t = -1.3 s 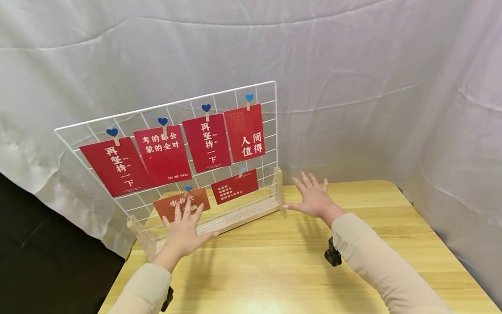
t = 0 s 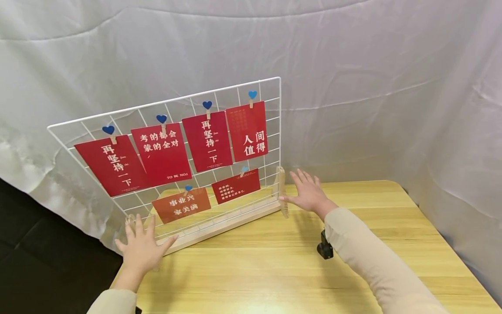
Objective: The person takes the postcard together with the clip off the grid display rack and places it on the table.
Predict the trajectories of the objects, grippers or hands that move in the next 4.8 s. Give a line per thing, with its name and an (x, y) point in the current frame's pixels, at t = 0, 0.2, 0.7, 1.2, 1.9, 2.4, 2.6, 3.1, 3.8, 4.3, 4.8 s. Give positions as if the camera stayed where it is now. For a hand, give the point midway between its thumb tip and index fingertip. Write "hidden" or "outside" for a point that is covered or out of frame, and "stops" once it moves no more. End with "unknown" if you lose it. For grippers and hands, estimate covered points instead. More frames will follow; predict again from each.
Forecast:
left hand: (166, 224) (159, 222) (147, 217) (142, 214) (142, 214) (141, 215) (139, 216) (139, 215) (139, 217) (138, 217) (135, 216)
right hand: (287, 184) (284, 182) (281, 178) (277, 176) (276, 174) unknown

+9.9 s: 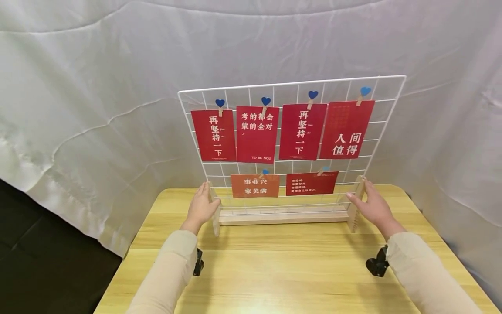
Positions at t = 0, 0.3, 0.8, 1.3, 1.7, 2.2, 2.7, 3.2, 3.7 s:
left hand: (215, 190) (214, 190) (208, 187) (209, 180) (209, 175) (209, 169) (203, 163) (198, 152) (199, 145)
right hand: (359, 185) (358, 186) (339, 186) (309, 180) (286, 174) (268, 160) (254, 140) (241, 125) (225, 110)

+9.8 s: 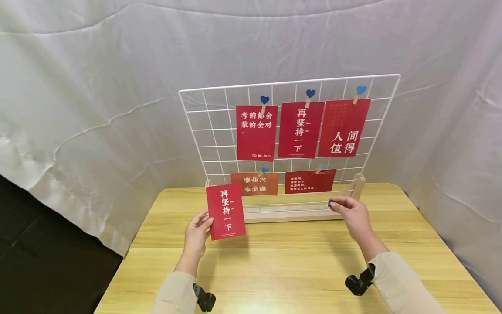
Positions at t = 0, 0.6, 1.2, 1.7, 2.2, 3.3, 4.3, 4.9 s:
red postcard with vertical white text: (226, 211) (225, 227) (223, 240) (223, 251) (225, 258) (221, 255) stops
wooden clip with dark blue heart: (329, 205) (340, 224) (353, 238) (359, 250) (363, 257) stops
left hand: (212, 213) (211, 227) (211, 240) (210, 251) (213, 258) (208, 257) (203, 248) (208, 227)
right hand: (330, 201) (345, 221) (357, 235) (361, 247) (365, 254) (365, 252) (364, 240) (343, 213)

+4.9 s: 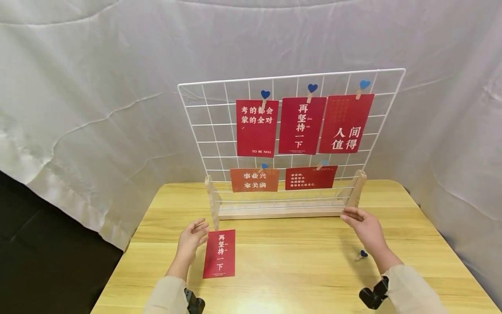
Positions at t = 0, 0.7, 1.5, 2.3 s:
left hand: (208, 223) (210, 197) (221, 162) (235, 142)
right hand: (344, 211) (325, 178) (302, 141) (283, 106)

